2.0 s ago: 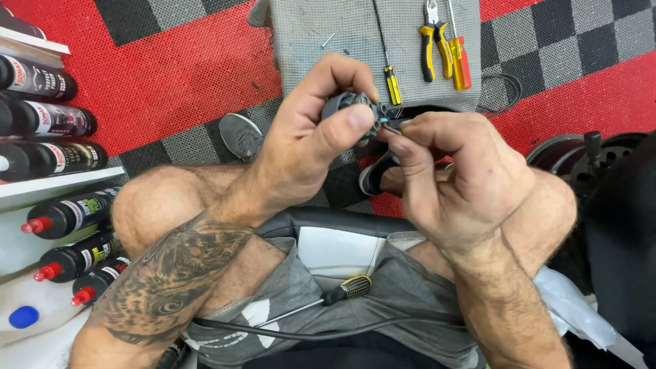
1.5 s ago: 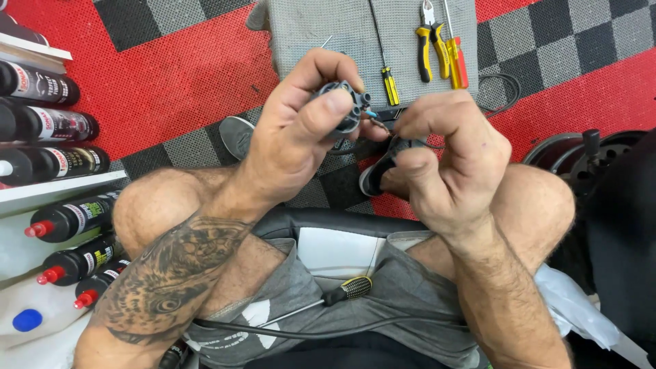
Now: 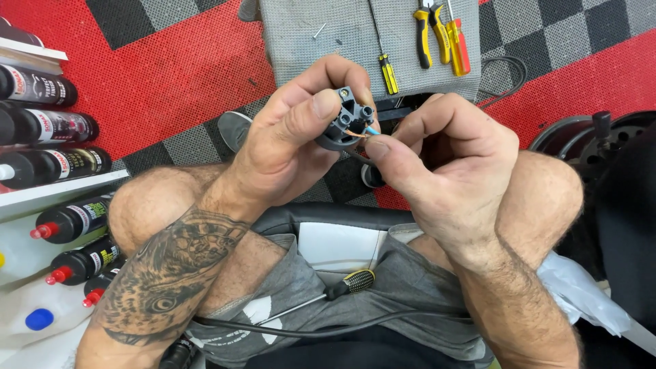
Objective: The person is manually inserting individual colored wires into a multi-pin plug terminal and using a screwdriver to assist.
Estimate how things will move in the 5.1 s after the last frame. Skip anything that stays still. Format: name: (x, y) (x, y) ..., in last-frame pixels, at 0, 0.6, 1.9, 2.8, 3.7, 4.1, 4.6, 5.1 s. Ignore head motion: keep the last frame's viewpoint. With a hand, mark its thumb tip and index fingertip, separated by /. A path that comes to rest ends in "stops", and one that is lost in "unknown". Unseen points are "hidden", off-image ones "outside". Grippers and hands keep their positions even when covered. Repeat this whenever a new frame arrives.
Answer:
dark gray round plug terminal: (344, 119) (348, 119) (361, 117) (341, 114) (330, 120) (325, 121) (344, 125) (315, 110)
black power cable with blue and brown wire ends: (371, 134) (372, 133) (376, 132) hidden (352, 133) (353, 136) (372, 147) (359, 137)
left hand: (331, 98)/(364, 97) (336, 94)/(368, 97) (358, 94)/(371, 96) (334, 82)/(355, 86) (314, 85)/(348, 102) (311, 84)/(346, 104) (334, 94)/(355, 101) (325, 103)/(338, 89)
right hand: (374, 138)/(403, 149) (373, 135)/(405, 150) (372, 131)/(381, 123) (369, 169)/(390, 143) (352, 146)/(365, 135) (352, 159)/(367, 132) (381, 153)/(390, 144) (437, 148)/(426, 191)

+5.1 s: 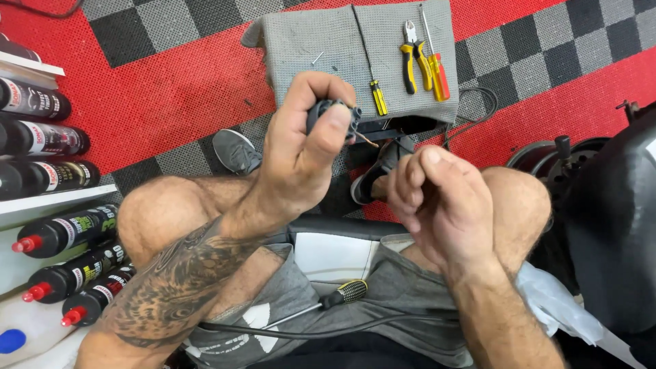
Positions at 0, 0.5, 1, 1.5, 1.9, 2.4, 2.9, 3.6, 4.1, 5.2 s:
dark gray round plug terminal: (330, 118) (333, 122) (342, 132) (350, 139) (355, 143) (352, 141) (354, 137) (358, 134) (356, 131) (370, 138)
black power cable with blue and brown wire ends: (366, 140) (353, 134) (370, 146) (369, 151) (369, 156) (375, 159) (373, 149) (378, 144) (378, 142) (394, 151)
left hand: (341, 111)/(348, 102) (323, 94)/(342, 106) (334, 108)/(353, 117) (344, 113)/(362, 123) (346, 118)/(370, 129) (343, 111)/(365, 124) (346, 111)/(366, 122) (341, 118)/(367, 116) (341, 143)/(364, 111) (371, 174)/(386, 106)
right hand: (428, 151)/(419, 188) (354, 148)/(367, 122) (370, 156)/(363, 148) (367, 154)/(372, 170) (377, 155)/(384, 173) (354, 176)/(404, 143) (360, 159)/(381, 152) (366, 152)/(384, 149) (381, 150)/(393, 140) (392, 162)/(414, 137)

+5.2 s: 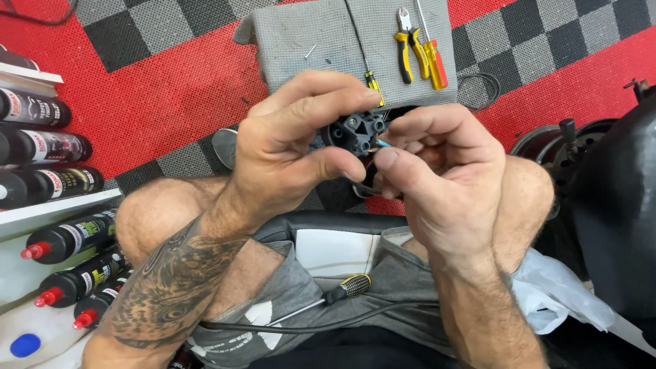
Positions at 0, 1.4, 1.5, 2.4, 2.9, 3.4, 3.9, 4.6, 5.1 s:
dark gray round plug terminal: (353, 132) (359, 135) (361, 139) (368, 140) (376, 134) (377, 133) (377, 130) (375, 140) (370, 148)
black power cable with blue and brown wire ends: (381, 145) (390, 159) (390, 159) (378, 157) (381, 159) (382, 153) (386, 149) (383, 150) (386, 157)
left hand: (356, 169)/(368, 98) (364, 168)/(364, 101) (366, 170)/(371, 113) (370, 172)/(360, 165) (363, 149)/(365, 161) (368, 148)/(358, 163) (373, 163)/(388, 143) (367, 162)/(387, 111) (365, 166)/(376, 130)
right hand: (379, 155)/(401, 129) (391, 168)/(431, 115) (393, 167)/(433, 114) (385, 160)/(402, 114) (390, 151)/(405, 123) (389, 142)/(417, 118) (394, 143)/(427, 118) (391, 150)/(420, 123) (390, 170)/(403, 157)

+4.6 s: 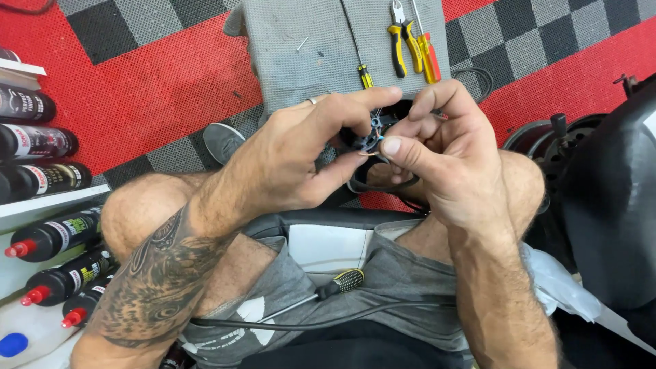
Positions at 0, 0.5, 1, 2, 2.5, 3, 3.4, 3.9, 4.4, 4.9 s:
dark gray round plug terminal: (369, 133) (363, 141) (365, 144) (366, 139) (367, 140) (366, 140) (363, 145) stops
left hand: (361, 156)/(382, 103) (358, 160)/(370, 123) (355, 163)/(367, 128) (356, 158)/(371, 128) (364, 156)/(373, 128) (359, 163)/(380, 116) (348, 159)/(385, 125) stops
right hand: (386, 144)/(416, 117) (384, 164)/(398, 151) (379, 162)/(390, 157) (375, 156)/(383, 149) (399, 141)/(455, 113) (394, 149)/(455, 121) (394, 152)/(454, 122) (389, 151)/(442, 118) (391, 148)/(448, 135) (397, 144)/(447, 131)

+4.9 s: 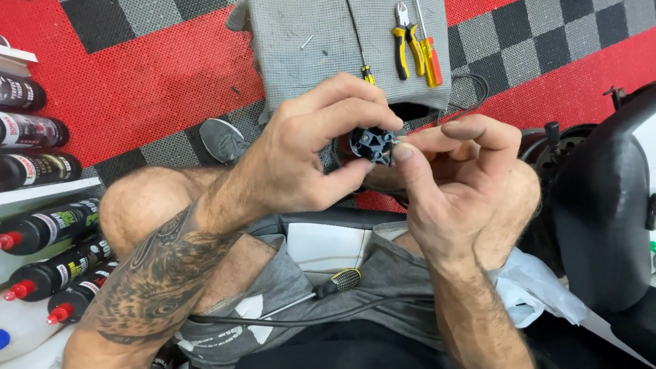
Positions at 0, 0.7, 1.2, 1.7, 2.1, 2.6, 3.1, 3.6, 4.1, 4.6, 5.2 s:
dark gray round plug terminal: (372, 144) (374, 127) (376, 130) (385, 150) (373, 147) (366, 145) (365, 138) (362, 129) (367, 136) (360, 123) (366, 135)
black power cable with blue and brown wire ends: (395, 146) (396, 146) (395, 157) (395, 187) (387, 189) (384, 190) (383, 186) (388, 168) (386, 183) (386, 161) (387, 185)
left hand: (363, 159)/(396, 124) (385, 149)/(380, 104) (384, 133)/(399, 107) (399, 156)/(410, 116) (395, 159)/(406, 107) (391, 160)/(400, 92) (387, 153)/(391, 77) (384, 138)/(374, 66) (386, 156)/(386, 83) (375, 132)/(358, 57) (389, 153)/(382, 69)
right hand: (405, 144)/(457, 133) (393, 151)/(421, 107) (389, 157)/(407, 149) (411, 189)/(413, 206) (392, 194)/(404, 177) (383, 206)/(397, 175) (406, 187)/(402, 222) (398, 173)/(434, 145) (415, 183)/(407, 198) (397, 167)/(413, 134) (419, 190)/(412, 187)

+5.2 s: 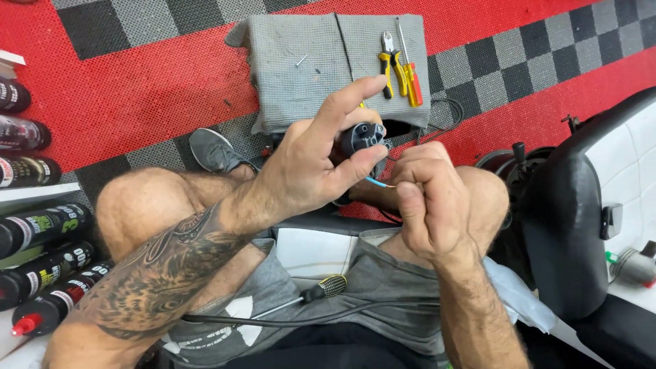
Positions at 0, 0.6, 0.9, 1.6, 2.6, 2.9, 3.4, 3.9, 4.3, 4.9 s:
dark gray round plug terminal: (362, 138) (364, 125) (374, 129) (379, 141) (383, 144) (383, 144) (380, 147) (391, 138) (384, 134) (385, 137)
black power cable with blue and brown wire ends: (379, 182) (388, 157) (415, 144) (422, 158) (419, 161) (419, 158) (414, 159) (409, 158) (397, 152) (400, 150)
left hand: (381, 155)/(376, 83) (375, 134)/(366, 78) (383, 152)/(384, 109) (385, 171)/(383, 122) (385, 177)/(382, 128) (387, 176)/(385, 127) (392, 178)/(389, 131) (383, 159)/(380, 143) (383, 155)/(377, 149) (383, 160)/(379, 151)
right hand: (407, 185)/(401, 185) (381, 160)/(377, 156) (414, 149)/(414, 136) (413, 160)/(418, 154) (409, 165)/(419, 160) (411, 160)/(417, 157) (406, 165)/(416, 158) (401, 165)/(424, 146) (405, 157)/(406, 161) (404, 153)/(411, 164)

